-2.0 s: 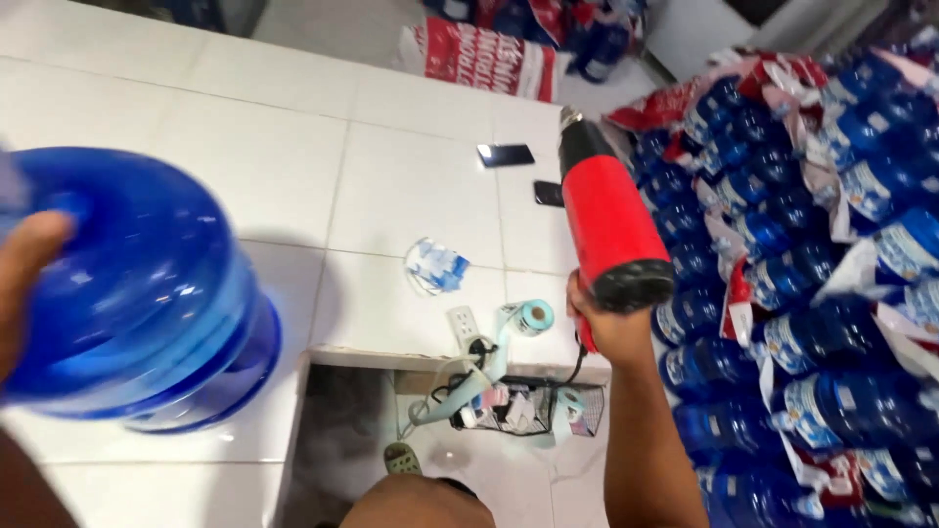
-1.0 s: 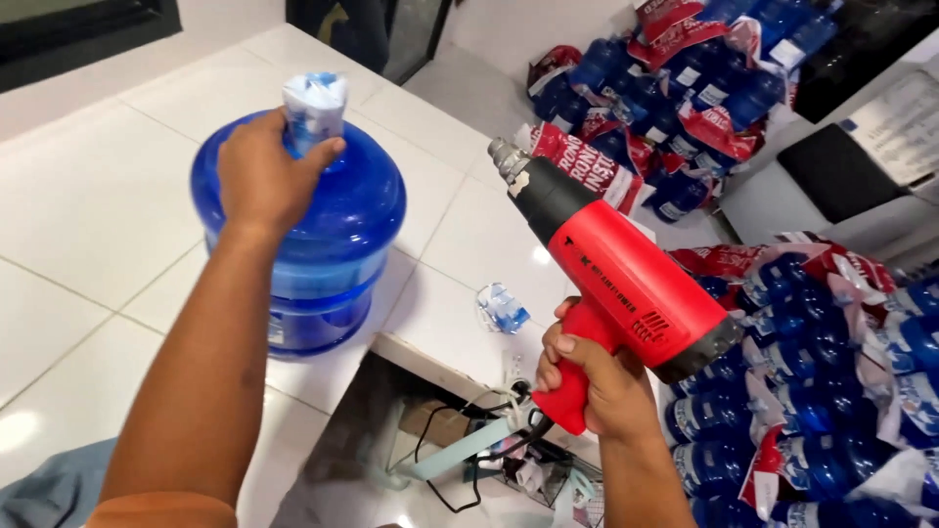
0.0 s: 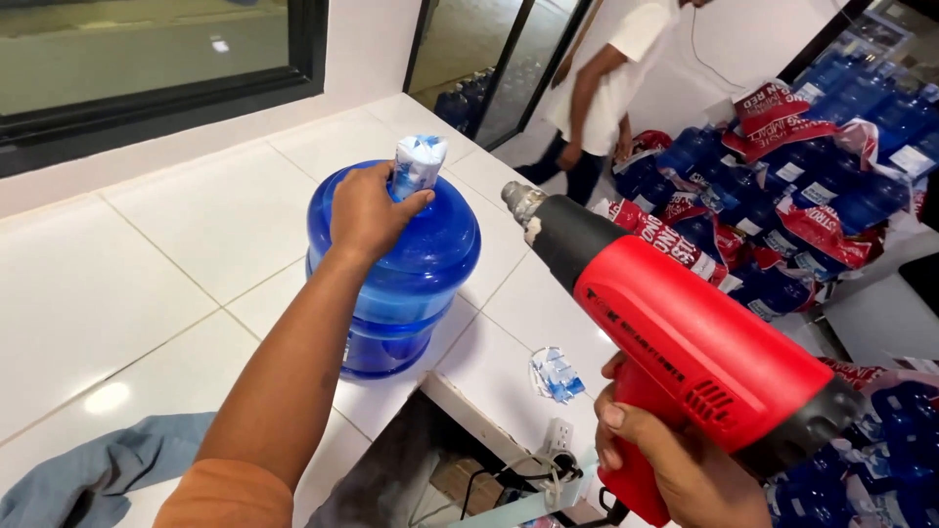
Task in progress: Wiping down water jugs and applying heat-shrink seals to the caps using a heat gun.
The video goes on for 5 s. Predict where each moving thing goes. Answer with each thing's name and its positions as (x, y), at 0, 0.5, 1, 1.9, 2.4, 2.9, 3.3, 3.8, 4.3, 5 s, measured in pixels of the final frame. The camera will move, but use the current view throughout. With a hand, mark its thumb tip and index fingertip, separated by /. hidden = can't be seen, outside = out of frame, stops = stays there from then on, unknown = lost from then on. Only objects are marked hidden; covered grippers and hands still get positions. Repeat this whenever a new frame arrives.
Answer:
blue water jug: (390, 264) (390, 264) (390, 265) (392, 265) (393, 266) (413, 247) (426, 255) (435, 256) (450, 254) (478, 252)
red and black heat gun: (682, 337) (648, 314) (647, 315) (653, 351) (628, 353) (652, 305) (690, 260) (652, 232) (659, 261) (679, 287)
left hand: (430, 192)/(403, 177) (431, 195)/(406, 179) (430, 198)/(407, 180) (428, 218)/(381, 168) (409, 316)/(375, 201) (477, 295)/(418, 205) (476, 294)/(431, 212) (444, 307)/(421, 201) (503, 299)/(470, 221) (534, 294)/(499, 218)
right hand: (604, 404)/(608, 372) (577, 384)/(583, 356) (573, 388)/(582, 358) (584, 420)/(595, 393) (575, 421)/(579, 388) (602, 378)/(602, 356) (625, 333)/(628, 309) (610, 303)/(608, 282) (602, 327)/(605, 307) (635, 352)/(633, 331)

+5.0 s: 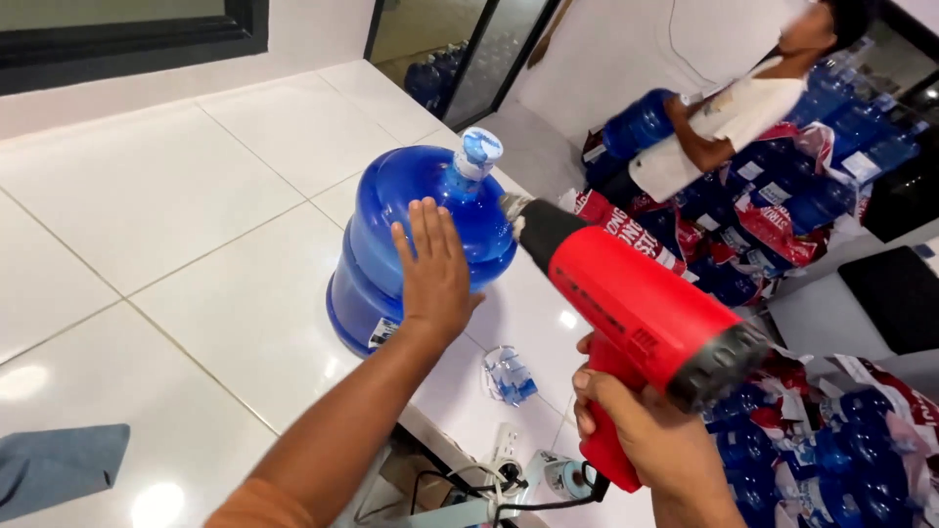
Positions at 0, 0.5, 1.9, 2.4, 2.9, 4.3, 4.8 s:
blue water jug: (423, 246) (439, 238) (418, 243) (415, 244) (417, 239) (400, 249) (415, 242)
red and black heat gun: (634, 305) (670, 295) (648, 292) (627, 299) (633, 318) (649, 247) (622, 288)
left hand: (483, 294)/(446, 209) (490, 284)/(445, 202) (426, 183)/(410, 153) (421, 295)/(405, 179) (466, 288)/(424, 196) (421, 306)/(404, 196) (479, 287)/(434, 198)
right hand: (581, 377)/(581, 351) (621, 365)/(620, 341) (568, 358)/(579, 332) (576, 375)/(575, 348) (584, 393)/(584, 367) (595, 329)/(596, 300) (567, 364)/(570, 339)

